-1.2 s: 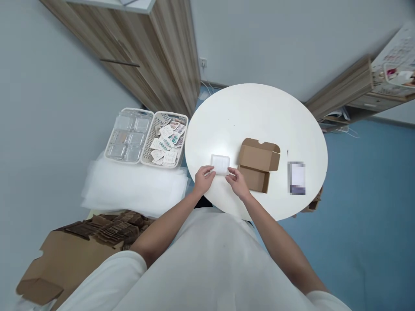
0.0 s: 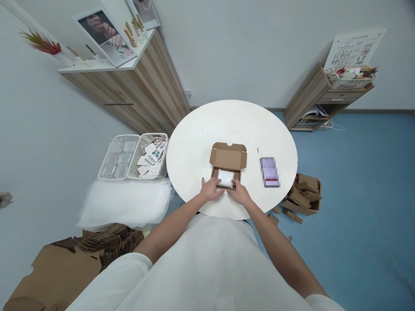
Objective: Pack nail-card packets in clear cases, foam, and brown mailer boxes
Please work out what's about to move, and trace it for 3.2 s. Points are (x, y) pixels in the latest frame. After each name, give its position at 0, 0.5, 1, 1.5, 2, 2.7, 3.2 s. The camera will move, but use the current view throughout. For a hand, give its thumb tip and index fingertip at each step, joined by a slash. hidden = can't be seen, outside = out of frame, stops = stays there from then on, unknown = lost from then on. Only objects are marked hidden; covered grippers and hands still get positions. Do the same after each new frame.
brown cardboard mailer box: (228, 167) (228, 167) (229, 166) (228, 166) (229, 165) (231, 170) (231, 176)
left hand: (224, 191)/(223, 182) (219, 186)/(215, 175) (218, 185)/(215, 177) (207, 158)/(210, 160) (207, 153)/(213, 156) (204, 157)/(218, 160) (205, 164)/(218, 168)
right hand: (228, 191)/(231, 182) (234, 189)/(235, 180) (237, 186)/(241, 179) (255, 163)/(251, 164) (252, 155)/(242, 158) (256, 161)/(243, 162) (260, 171)/(246, 169)

